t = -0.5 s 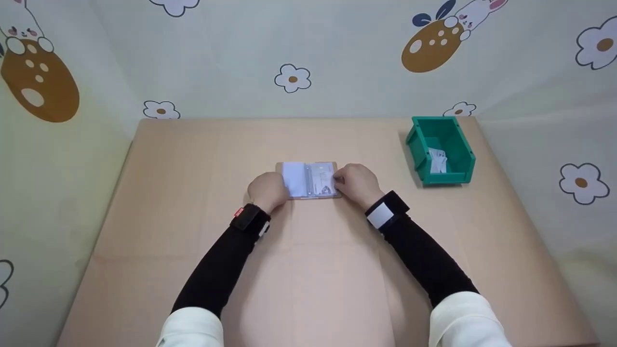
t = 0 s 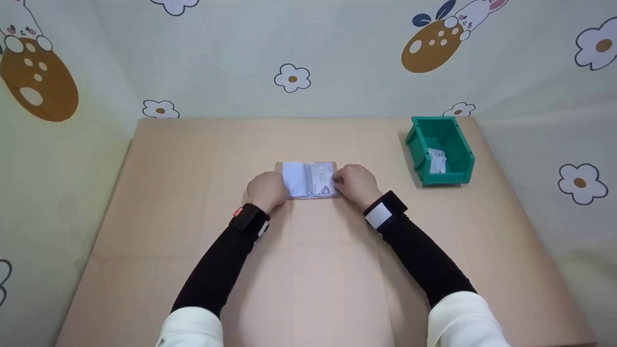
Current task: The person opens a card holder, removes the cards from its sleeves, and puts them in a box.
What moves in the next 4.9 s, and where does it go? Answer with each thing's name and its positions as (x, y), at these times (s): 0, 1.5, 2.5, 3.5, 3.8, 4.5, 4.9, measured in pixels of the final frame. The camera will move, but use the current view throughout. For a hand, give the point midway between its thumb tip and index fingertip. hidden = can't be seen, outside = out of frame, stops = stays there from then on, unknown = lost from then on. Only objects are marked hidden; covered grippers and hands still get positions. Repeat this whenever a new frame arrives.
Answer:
white printed card: (322, 179) (323, 178) (320, 178) (303, 175) (303, 166) (308, 153) (313, 156)
left hand: (276, 194) (305, 188) (303, 188) (284, 183) (283, 177) (291, 166) (295, 168)
right hand: (331, 184) (330, 186) (329, 187) (330, 186) (330, 186) (333, 175) (331, 161)

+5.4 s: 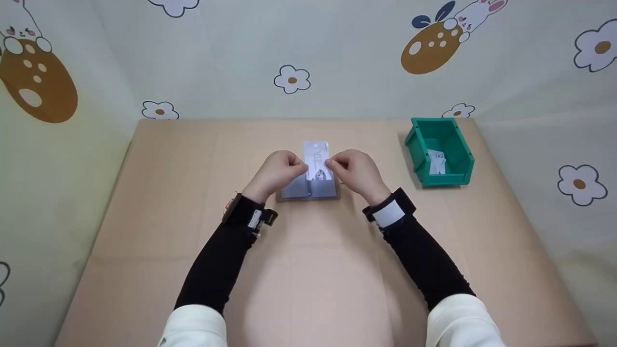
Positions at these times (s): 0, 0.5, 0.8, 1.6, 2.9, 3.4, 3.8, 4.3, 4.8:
white printed card: (317, 161) (320, 162) (326, 161) (426, 141) (430, 150) (435, 151) stops
left hand: (300, 173) (301, 175) (304, 175) (275, 190) stops
right hand: (324, 167) (327, 168) (335, 165) (434, 146) (425, 145) (353, 162) (331, 179) (327, 187) (325, 190)

